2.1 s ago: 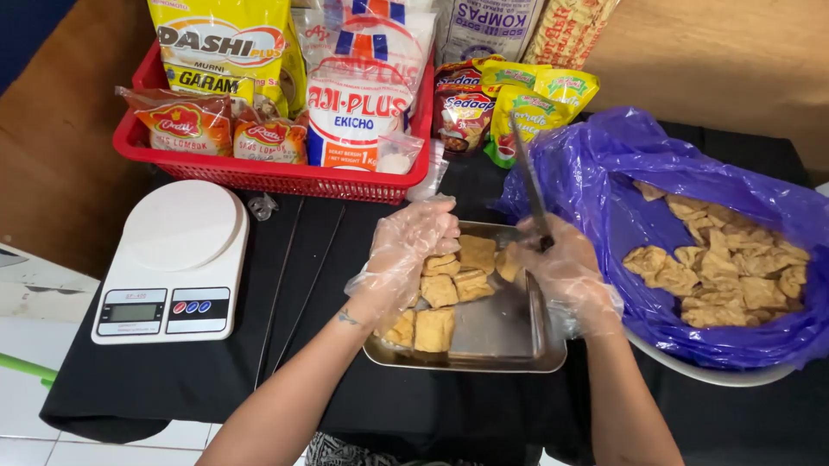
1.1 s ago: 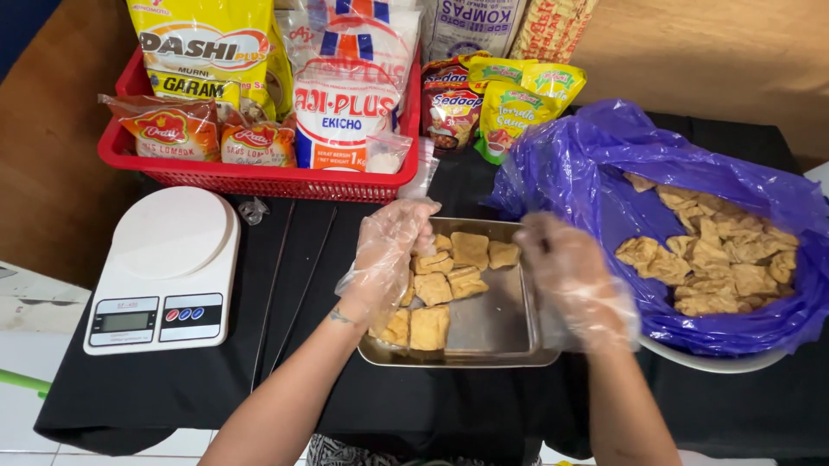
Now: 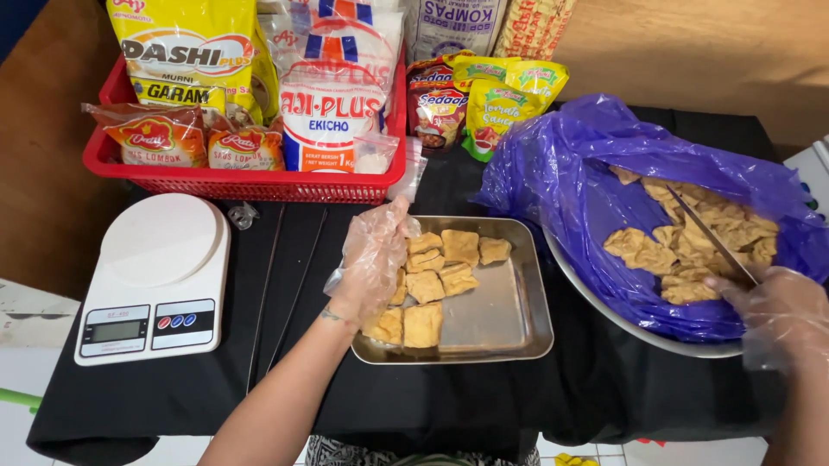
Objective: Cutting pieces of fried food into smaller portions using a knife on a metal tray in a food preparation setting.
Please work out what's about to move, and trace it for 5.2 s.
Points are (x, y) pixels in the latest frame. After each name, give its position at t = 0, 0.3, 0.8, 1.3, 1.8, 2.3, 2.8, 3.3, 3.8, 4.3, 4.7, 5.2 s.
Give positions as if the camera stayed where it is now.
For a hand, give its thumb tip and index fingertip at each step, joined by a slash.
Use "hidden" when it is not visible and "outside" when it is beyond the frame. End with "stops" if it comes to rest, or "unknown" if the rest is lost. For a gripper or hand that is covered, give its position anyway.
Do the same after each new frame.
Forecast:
kitchen knife with black handle: (728, 256) (705, 271) (673, 262) (697, 267) (740, 229) (630, 166) (504, 201) (523, 200) (463, 225) (452, 219) (439, 229) (459, 211)
fried tofu piece: (733, 267) (733, 267) (733, 267) (733, 267) (730, 268) (543, 211) (445, 216) (449, 220) (406, 198) (407, 199) (393, 197) (429, 221)
left hand: (406, 196)/(403, 230) (407, 196)/(403, 234) (410, 196)/(407, 232) (409, 192)/(401, 227) (405, 193)/(400, 226) (438, 222)/(441, 208) (454, 217)/(449, 195) (468, 250)/(445, 197) (411, 207)/(400, 178) (443, 198)/(435, 176) (405, 186)/(397, 180) (463, 217)/(452, 210)
right hand: (759, 352)/(712, 279) (754, 334)/(671, 293) (665, 300)/(686, 276) (666, 301)/(701, 271) (716, 262)/(726, 262) (567, 213)/(574, 206) (453, 217)/(466, 206) (463, 222)/(471, 205) (467, 246)/(475, 211) (442, 261)/(464, 231) (452, 262)/(450, 222) (457, 247)/(461, 226)

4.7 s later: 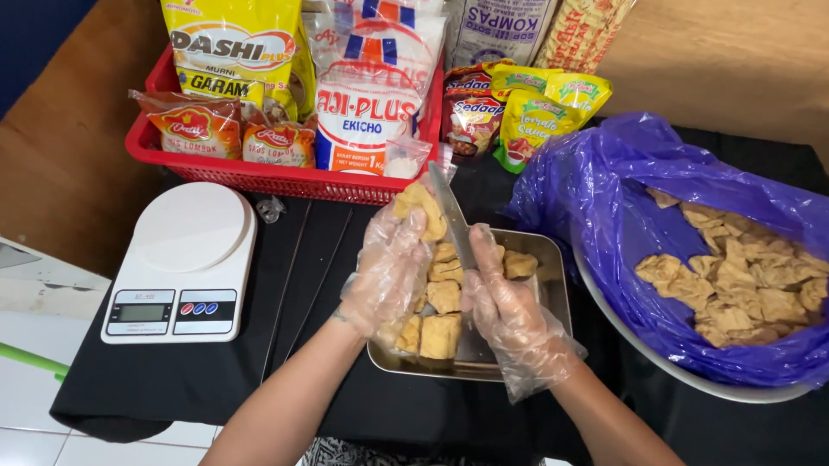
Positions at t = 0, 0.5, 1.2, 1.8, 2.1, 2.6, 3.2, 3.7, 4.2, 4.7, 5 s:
kitchen knife with black handle: (462, 243) (486, 228) (458, 247) (479, 242) (484, 239) (481, 251) (507, 248) (516, 246) (512, 242) (548, 244) (538, 276)
fried tofu piece: (421, 211) (456, 240) (431, 221) (454, 216) (470, 232) (465, 224) (465, 226) (470, 224) (475, 220) (506, 266) (523, 308)
left hand: (434, 200)/(426, 193) (492, 237)/(481, 228) (464, 214)/(454, 199) (452, 208)/(450, 191) (481, 232)/(471, 215) (488, 245)/(467, 199) (458, 222)/(453, 198) (448, 230)/(443, 206) (436, 236)/(443, 207) (482, 268)/(479, 248) (458, 240)/(459, 236)
right hand: (474, 278)/(475, 237) (481, 265)/(487, 244) (465, 283)/(478, 223) (473, 283)/(486, 234) (468, 286)/(479, 232) (468, 266)/(486, 212) (499, 273)/(506, 217) (501, 264)/(488, 232) (507, 268)/(497, 230) (529, 265)/(521, 278) (535, 299)/(537, 296)

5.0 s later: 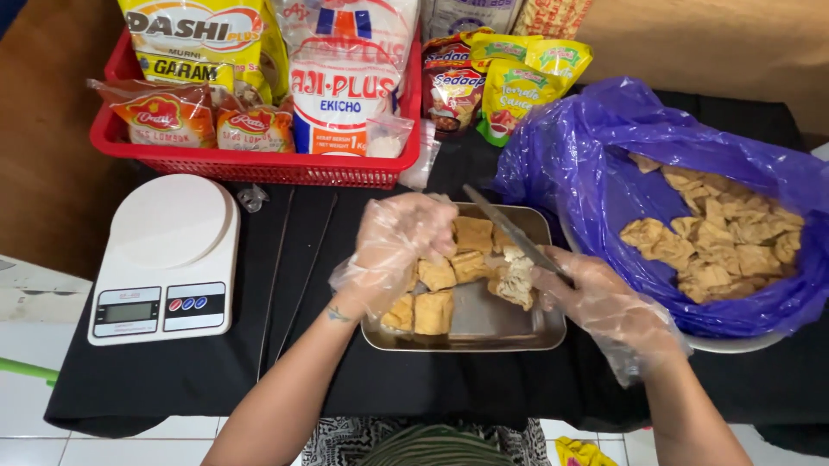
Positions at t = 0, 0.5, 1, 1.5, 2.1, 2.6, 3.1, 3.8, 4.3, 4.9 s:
kitchen knife with black handle: (527, 246) (528, 255) (499, 264) (640, 191) (647, 222) (661, 190) (499, 215) (491, 270) (548, 212) (568, 173)
fried tofu piece: (641, 236) (641, 236) (641, 236) (640, 240) (638, 243) (611, 206) (458, 213) (441, 218) (472, 252) (469, 245)
left hand: (446, 215)/(447, 211) (420, 186)/(421, 193) (411, 179)/(409, 209) (411, 183)/(404, 216) (411, 184)/(404, 217) (441, 210)/(440, 206) (473, 230)/(461, 188) (447, 215)/(453, 198) (479, 258)/(489, 227) (473, 231)/(476, 216)
right hand: (526, 269)/(527, 266) (535, 274)/(526, 253) (502, 286)/(505, 271) (630, 229)/(637, 209) (624, 245)/(644, 233) (627, 203)/(623, 211) (484, 208)/(486, 220) (492, 259)/(482, 286) (540, 233)/(552, 201) (524, 234)/(573, 195)

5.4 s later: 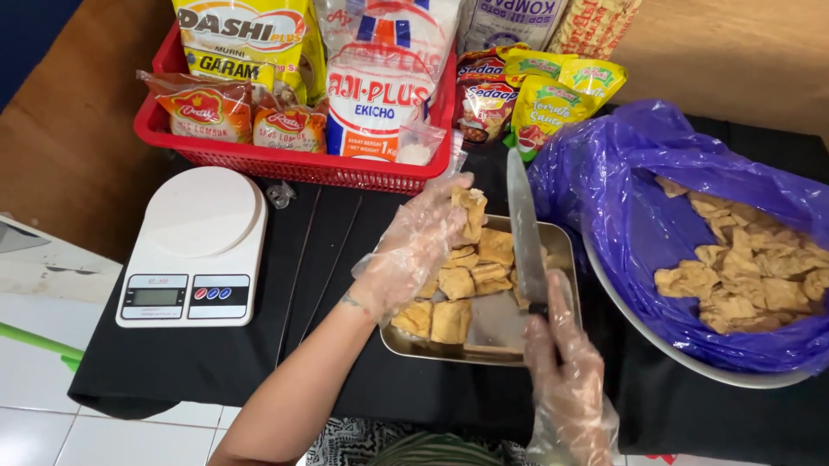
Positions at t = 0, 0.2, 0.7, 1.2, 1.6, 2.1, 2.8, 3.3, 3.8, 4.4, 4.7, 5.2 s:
kitchen knife with black handle: (532, 278) (516, 295) (543, 302) (570, 346) (535, 317) (514, 304) (497, 260) (491, 301) (502, 286) (514, 288) stops
fried tofu piece: (469, 214) (464, 210) (472, 218) (496, 249) (469, 211) (474, 220) (481, 233) (475, 222) (495, 236) (475, 235) stops
left hand: (461, 216)/(469, 181) (457, 220)/(465, 178) (480, 233)/(481, 194) (500, 265)/(502, 225) (467, 212)/(470, 187) (471, 218)/(480, 191) (483, 228)/(488, 196) (471, 216)/(479, 184) (494, 237)/(506, 202) (462, 220)/(492, 189) (466, 234)/(497, 194) (465, 225)/(496, 199)
right hand: (530, 324)/(555, 276) (519, 344)/(535, 295) (547, 358)/(562, 306) (578, 399)/(590, 348) (540, 368)/(554, 321) (517, 353)/(534, 305) (497, 316)/(513, 269) (489, 360)/(509, 314) (500, 341)/(517, 294) (519, 337)/(537, 281) (526, 332)/(539, 283) (525, 333)/(537, 283)

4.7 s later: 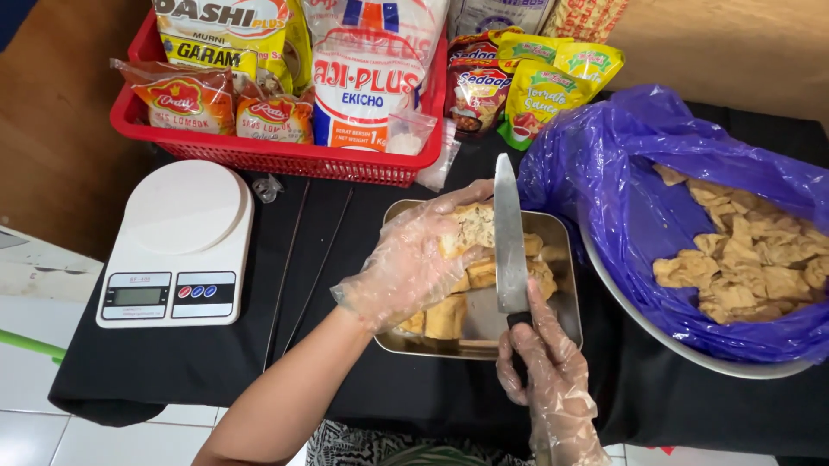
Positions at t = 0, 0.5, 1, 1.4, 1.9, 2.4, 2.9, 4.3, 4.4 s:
kitchen knife with black handle: (512, 282) (512, 284) (512, 284) (561, 270) (547, 196) (586, 196) (540, 269) (668, 238) (667, 243)
fried tofu piece: (470, 229) (471, 230) (469, 230) (475, 232) (484, 254) (531, 270) (542, 319) (532, 324) (532, 324)
left hand: (455, 228)/(487, 186) (454, 218)/(487, 191) (454, 220)/(484, 193) (458, 217)/(476, 187) (476, 233)/(493, 205) (446, 174)/(448, 165) (374, 167)/(412, 167) (383, 167)/(418, 169) (384, 167)/(419, 170)
right hand: (519, 328)/(533, 277) (519, 330)/(531, 277) (518, 329)/(531, 278) (552, 317)/(571, 267) (491, 265)/(523, 234) (530, 263)/(559, 246) (544, 311)/(552, 290) (699, 298)/(687, 251) (704, 294)/(678, 254)

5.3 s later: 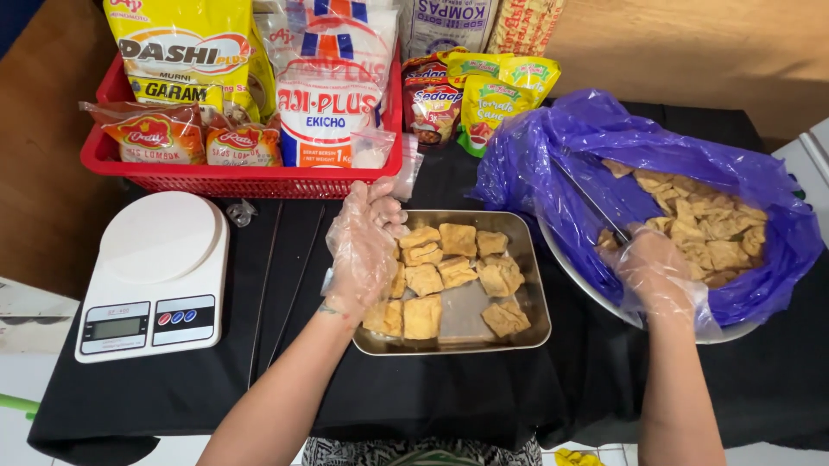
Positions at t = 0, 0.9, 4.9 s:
kitchen knife with black handle: (605, 217) (588, 140) (464, 297)
fried tofu piece: (614, 242) (491, 198) (418, 223)
left hand: (357, 182)/(389, 188) (446, 232)/(440, 191) (395, 211)/(428, 189)
right hand: (597, 250)/(624, 235) (516, 205)/(512, 185) (462, 332)/(483, 274)

